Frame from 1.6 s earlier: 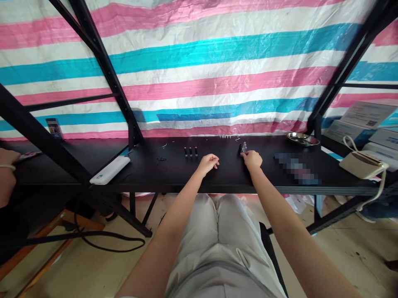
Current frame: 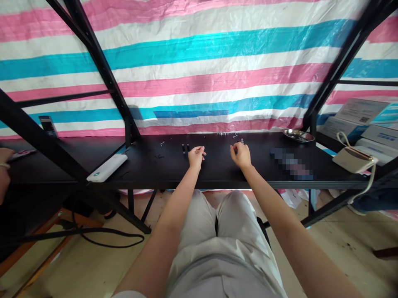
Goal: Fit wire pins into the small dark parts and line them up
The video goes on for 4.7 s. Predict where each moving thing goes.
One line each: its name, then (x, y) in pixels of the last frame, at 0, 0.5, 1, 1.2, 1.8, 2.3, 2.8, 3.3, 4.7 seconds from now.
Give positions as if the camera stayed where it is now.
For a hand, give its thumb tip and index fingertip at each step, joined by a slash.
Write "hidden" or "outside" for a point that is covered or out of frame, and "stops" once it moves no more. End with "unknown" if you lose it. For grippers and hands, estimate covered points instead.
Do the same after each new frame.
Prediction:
small dark part with metal end: (200, 150) (216, 153) (215, 152) (216, 152) (215, 153) (214, 152) (214, 152) (217, 155) (238, 152)
left hand: (203, 147)/(203, 148) (213, 153)/(215, 150) (212, 152)/(213, 150) (211, 152)/(213, 150) (209, 149)/(210, 156) (209, 147)/(209, 156) (207, 150)/(208, 151) (216, 156)/(217, 154) (216, 156)/(216, 157)
right hand: (232, 147)/(232, 149) (221, 153)/(221, 153) (222, 154)/(221, 154) (222, 153)/(220, 154) (221, 154)/(220, 155) (222, 154)/(220, 152) (223, 153)/(222, 153) (220, 157)/(218, 156) (237, 153)/(239, 154)

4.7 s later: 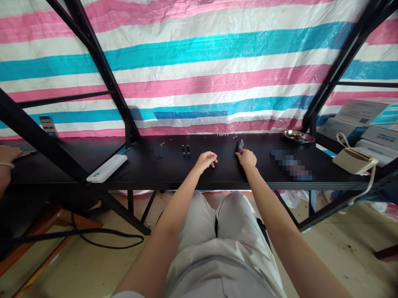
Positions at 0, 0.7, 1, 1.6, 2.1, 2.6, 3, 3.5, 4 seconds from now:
small dark part with metal end: (188, 149) (188, 149) (188, 149) (187, 148) (188, 148) (197, 149) (218, 154) stops
left hand: (216, 157)/(216, 158) (216, 157)/(216, 158) (216, 157)/(216, 158) (200, 151)/(185, 144) (199, 151)/(184, 144) (199, 147)/(198, 147) (215, 153)/(215, 152) (216, 153)/(216, 153) (214, 149)/(212, 156)
right hand: (237, 153)/(239, 154) (238, 154)/(241, 156) (238, 154)/(242, 156) (239, 146)/(247, 146) (242, 145)/(247, 146) (239, 146)/(242, 146) (222, 156)/(222, 157) stops

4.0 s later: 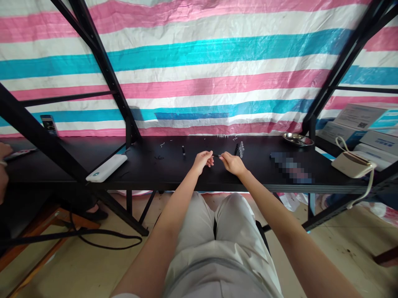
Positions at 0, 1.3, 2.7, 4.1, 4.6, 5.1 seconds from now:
small dark part with metal end: (216, 156) (219, 158) (239, 159) (240, 157) hidden hidden
small dark part with metal end: (183, 151) (183, 151) (183, 151) (185, 150) (211, 158) (212, 161)
left hand: (214, 151)/(212, 157) (217, 157)/(217, 158) (184, 156)/(176, 146) (189, 153)/(189, 151) (209, 154)/(208, 154) (212, 158)/(209, 158)
right hand: (221, 158)/(220, 158) (220, 161)/(218, 159) (238, 159)/(242, 161) (240, 159)/(245, 159) (215, 153)/(215, 156) (217, 155)/(217, 158)

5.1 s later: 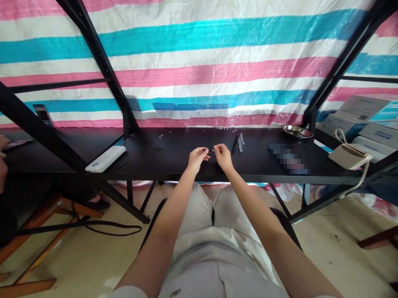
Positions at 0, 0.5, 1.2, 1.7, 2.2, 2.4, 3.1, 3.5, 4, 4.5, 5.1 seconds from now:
small dark part with metal end: (210, 151) (206, 154) (209, 151) (233, 147) (234, 149) (232, 149) hidden hidden hidden hidden hidden
small dark part with metal end: hidden hidden hidden hidden hidden hidden hidden (232, 148) (214, 141) (212, 143) (215, 140)
left hand: (210, 149)/(207, 149) (205, 147)/(203, 149) (212, 153)/(211, 150) (234, 150)/(234, 147) (235, 152)/(234, 151) (236, 153)/(231, 149) (233, 151)/(237, 142) (231, 150)/(233, 147) (211, 141)/(213, 141) (208, 143)/(210, 142) (212, 141)/(211, 135)
right hand: (215, 146)/(215, 149) (210, 152)/(209, 152) (216, 149)/(214, 149) (241, 149)/(242, 152) (240, 153)/(242, 154) (239, 153)/(244, 153) (240, 154)/(245, 154) (240, 153)/(243, 155) (225, 144)/(223, 144) (222, 146)/(219, 145) (222, 147)/(220, 147)

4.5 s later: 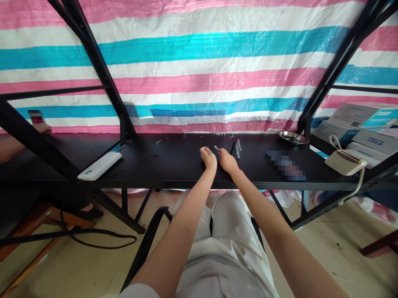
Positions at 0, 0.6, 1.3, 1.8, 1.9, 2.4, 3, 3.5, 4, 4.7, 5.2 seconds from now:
small dark part with metal end: (210, 149) (213, 147) (214, 148) (215, 148) (215, 148) (218, 150) (218, 149) (184, 144) (182, 148) stops
left hand: (206, 150)/(208, 149) (210, 148)/(209, 141) (210, 147)/(209, 141) unknown
right hand: (219, 153)/(217, 152) (220, 154)/(217, 153) (219, 154)/(218, 149) (219, 154)/(219, 149) (219, 154)/(219, 149) (220, 155)/(219, 149) (221, 155)/(220, 149) (220, 155)/(218, 151) (220, 155)/(218, 151) (245, 151)/(249, 146) (238, 153)/(243, 150)

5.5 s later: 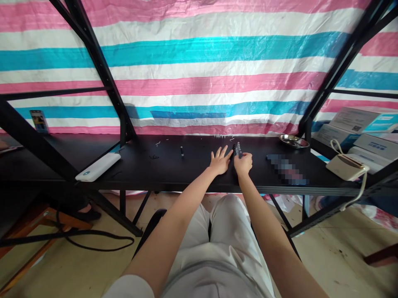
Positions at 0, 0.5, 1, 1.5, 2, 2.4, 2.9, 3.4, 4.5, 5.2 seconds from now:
small dark part with metal end: hidden (229, 153) (221, 152) (219, 150) (220, 151) (222, 150) (222, 151) (204, 151) (186, 151) (186, 149)
left hand: (229, 160)/(234, 151) (229, 157)/(230, 156) (221, 153)/(221, 153) (217, 151)/(216, 151) (218, 152)/(217, 151) (219, 151)/(219, 150) (220, 154)/(221, 152) (192, 150)/(193, 150) (174, 156)/(175, 153) (188, 158)/(193, 157)
right hand: (238, 156)/(243, 154) (238, 157)/(242, 154) (239, 156)/(242, 155) (233, 152)/(234, 151) (229, 153)/(228, 151) (229, 152)/(226, 150) (225, 154)/(221, 150) (206, 154)/(203, 153) (185, 156)/(187, 154) (232, 144)/(234, 144)

